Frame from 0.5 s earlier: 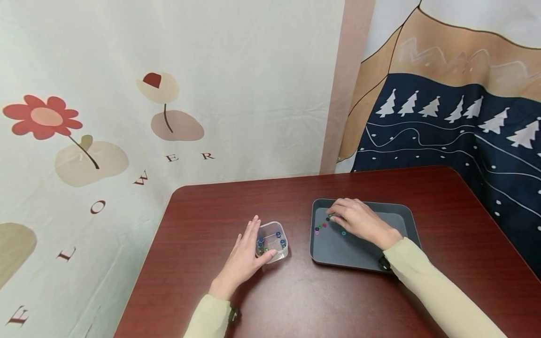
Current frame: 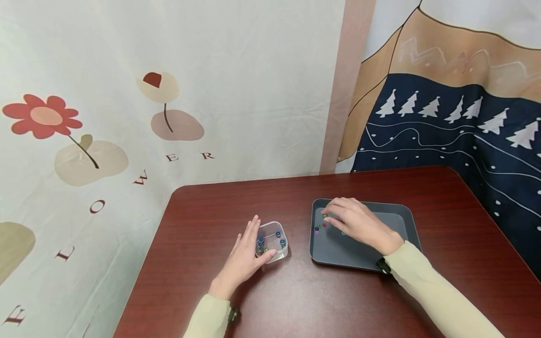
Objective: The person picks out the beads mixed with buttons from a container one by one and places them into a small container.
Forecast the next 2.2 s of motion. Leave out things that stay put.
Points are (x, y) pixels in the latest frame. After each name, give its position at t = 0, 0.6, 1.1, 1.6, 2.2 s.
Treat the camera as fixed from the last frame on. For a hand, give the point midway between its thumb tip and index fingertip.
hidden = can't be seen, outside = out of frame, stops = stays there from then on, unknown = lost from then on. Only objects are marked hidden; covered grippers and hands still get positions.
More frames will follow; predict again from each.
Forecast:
small green glass bead: (325, 216) (314, 215) (297, 222) (282, 227) (278, 234)
right hand: (318, 220) (307, 220) (288, 226) (274, 229) (269, 234)

